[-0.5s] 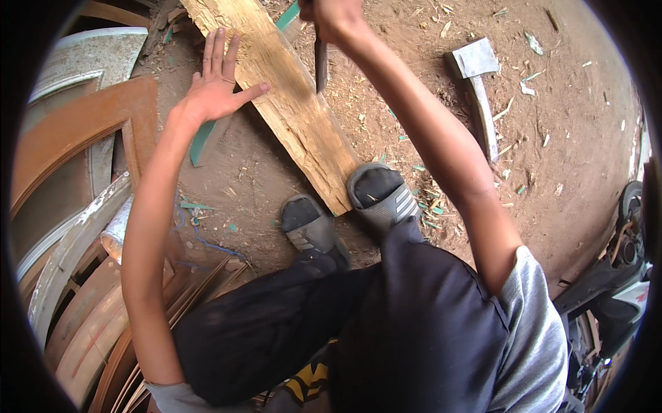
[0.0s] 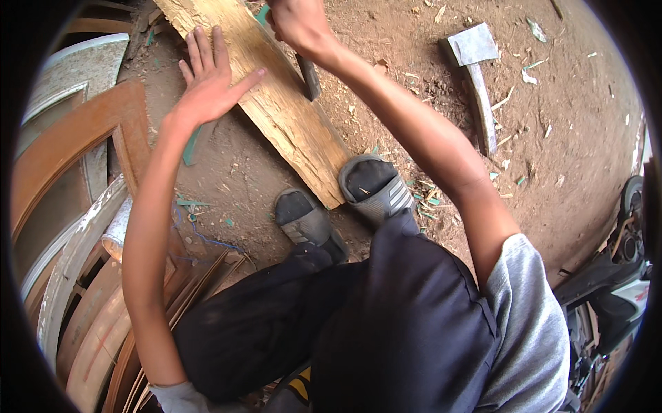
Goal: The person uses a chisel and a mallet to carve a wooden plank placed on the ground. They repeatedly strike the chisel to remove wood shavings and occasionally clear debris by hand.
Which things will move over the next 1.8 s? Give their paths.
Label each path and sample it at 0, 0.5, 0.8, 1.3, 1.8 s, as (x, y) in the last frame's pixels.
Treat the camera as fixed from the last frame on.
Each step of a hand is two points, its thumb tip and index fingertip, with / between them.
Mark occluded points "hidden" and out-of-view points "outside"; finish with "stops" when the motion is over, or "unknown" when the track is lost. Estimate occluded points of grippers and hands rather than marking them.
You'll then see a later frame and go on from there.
dark metal chisel: (306, 68) (302, 48) (299, 49) (305, 62) (296, 48)
left hand: (264, 76)/(212, 29) (260, 64)/(211, 27) stops

